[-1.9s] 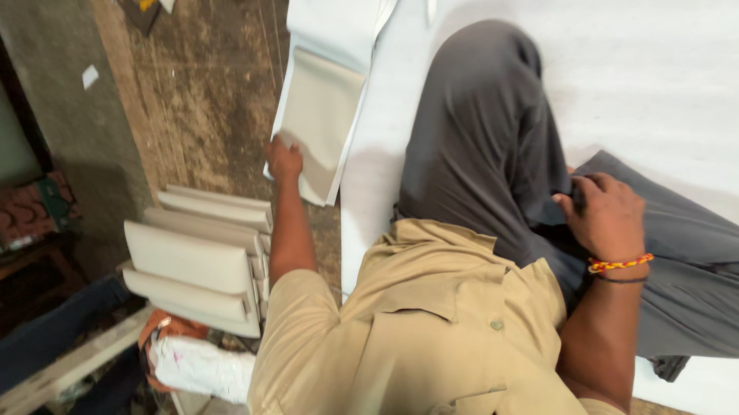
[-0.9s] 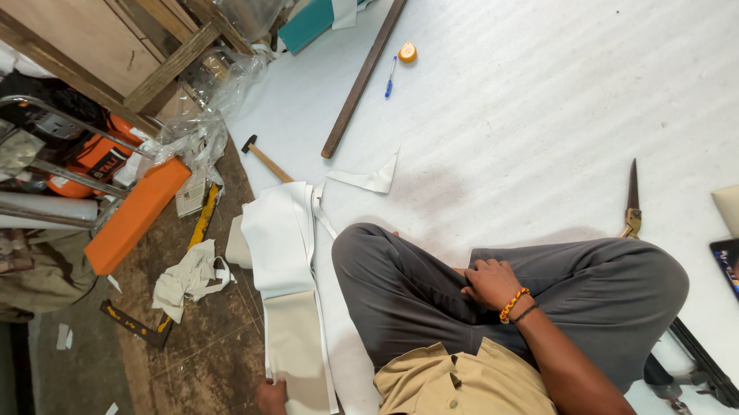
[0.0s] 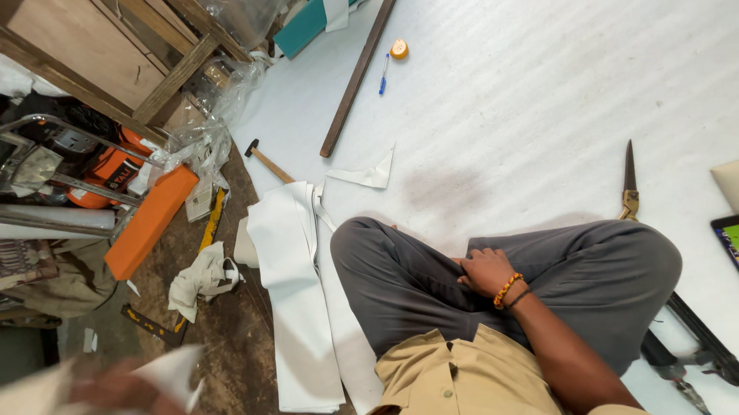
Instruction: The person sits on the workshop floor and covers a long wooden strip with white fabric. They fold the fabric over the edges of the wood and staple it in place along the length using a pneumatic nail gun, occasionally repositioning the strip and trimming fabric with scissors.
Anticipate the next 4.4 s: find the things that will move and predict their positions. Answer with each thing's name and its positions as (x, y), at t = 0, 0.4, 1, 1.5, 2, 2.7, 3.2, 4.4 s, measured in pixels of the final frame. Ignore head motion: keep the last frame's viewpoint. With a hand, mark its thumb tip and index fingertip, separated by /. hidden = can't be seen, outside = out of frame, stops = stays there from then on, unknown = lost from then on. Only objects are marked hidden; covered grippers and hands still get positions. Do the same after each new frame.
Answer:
long cream-white fabric strip: (104, 386) (197, 286) (381, 241) (399, 205) (462, 174) (492, 196) (483, 182) (471, 190)
small triangular white fabric scrap: (369, 175) (369, 175) (369, 175) (369, 175) (369, 175) (371, 186) (271, 132) (271, 132)
left hand: (188, 332)/(182, 324) (172, 302)/(170, 293) (342, 250)/(345, 217) (331, 231)/(327, 220) (341, 212)/(340, 210) (371, 198)/(359, 183) (346, 193)/(338, 199) (361, 216)/(355, 212)
right hand: (460, 281)/(455, 261) (434, 274)/(426, 256) (386, 237)/(379, 216) (449, 158)/(441, 150) unknown

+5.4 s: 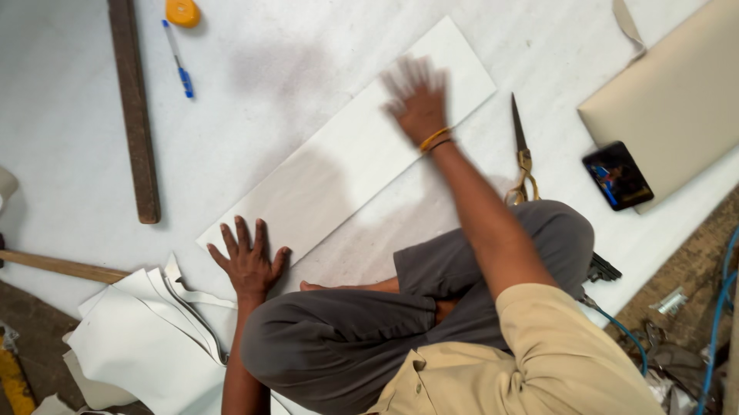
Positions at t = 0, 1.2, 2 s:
long cream-white fabric strip: (349, 156) (331, 161) (331, 161)
left hand: (287, 247)/(260, 219) (291, 327)/(270, 316) outside
right hand: (381, 107)/(382, 72) (404, 143)/(407, 126) (413, 167)/(426, 156)

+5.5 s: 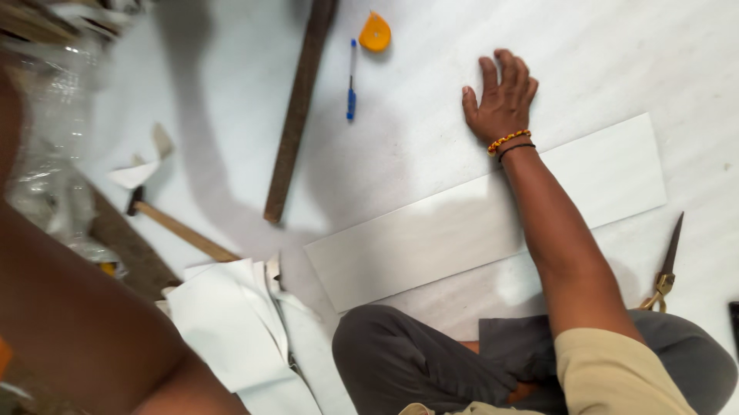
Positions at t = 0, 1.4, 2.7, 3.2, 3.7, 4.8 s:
wooden strip with teal foam padding: hidden (441, 237) (476, 209) (487, 207) (464, 217) (464, 209)
left hand: (23, 57)/outside (296, 338)/(252, 278) (349, 263)/(338, 243) (342, 259)/(339, 248) (349, 266)/(339, 253) (341, 256)/(334, 245)
right hand: (466, 90)/(483, 61) (634, 152)/(612, 145) (623, 155)/(618, 149) (629, 154)/(625, 151) (621, 159)/(619, 153) (607, 156)/(610, 150)

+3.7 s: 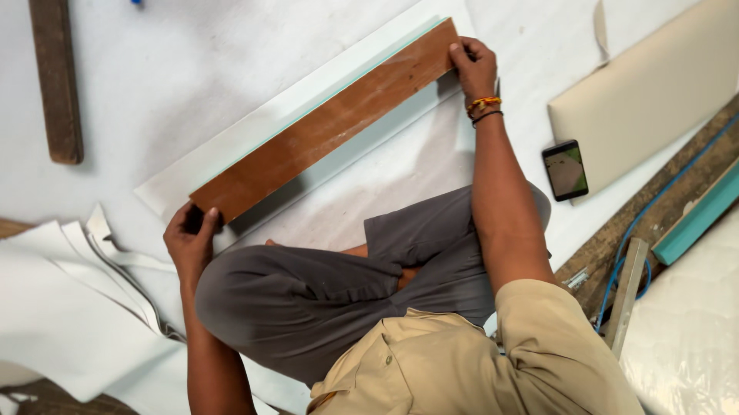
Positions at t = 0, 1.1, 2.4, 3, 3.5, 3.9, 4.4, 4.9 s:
long cream-white fabric strip: (306, 104) (306, 104) (306, 104) (306, 104) (318, 95) (304, 97) (285, 119) (276, 117)
wooden strip with teal foam padding: (327, 124) (325, 117) (325, 109) (321, 107) (320, 107) (315, 119) (296, 141) (293, 139)
left hand: (214, 209)/(200, 199) (203, 201)/(193, 192) (203, 187)/(192, 178) (194, 185)/(190, 183) (186, 197)/(158, 197) (182, 206)/(150, 201) (148, 241)/(120, 239) (141, 244)/(116, 242)
right hand: (450, 38)/(449, 34) (439, 36)/(442, 32) (434, 26)/(447, 12) (405, 47)/(432, 6) (407, 50)/(435, 6) (402, 56)/(434, 9) (366, 87)/(391, 41) (360, 87)/(383, 45)

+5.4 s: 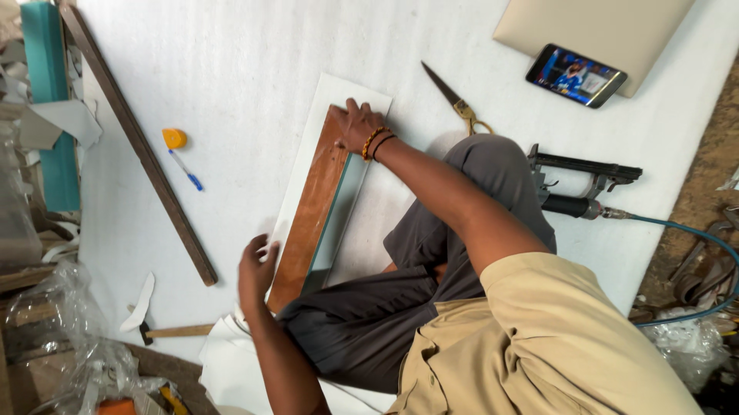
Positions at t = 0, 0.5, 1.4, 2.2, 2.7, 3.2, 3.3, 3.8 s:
long cream-white fabric strip: (300, 198) (300, 198) (300, 198) (300, 198) (316, 191) (330, 202) (327, 200) (323, 196)
wooden strip with teal foam padding: (312, 210) (306, 214) (319, 215) (322, 207) (323, 206) (328, 214) stops
left hand: (279, 245)/(265, 237) (331, 158)/(318, 136) (356, 154)/(344, 131) (356, 141)/(332, 130) (365, 144)/(346, 137) (366, 146)/(351, 140) (364, 143)/(351, 138) (381, 156)/(366, 154)
right hand: (335, 145)/(333, 106) (338, 146)/(334, 109) (362, 147)/(352, 116) (397, 142)/(389, 103) (401, 144)/(411, 133) (400, 161)/(409, 174) (394, 157)/(401, 170) (387, 148)/(395, 154)

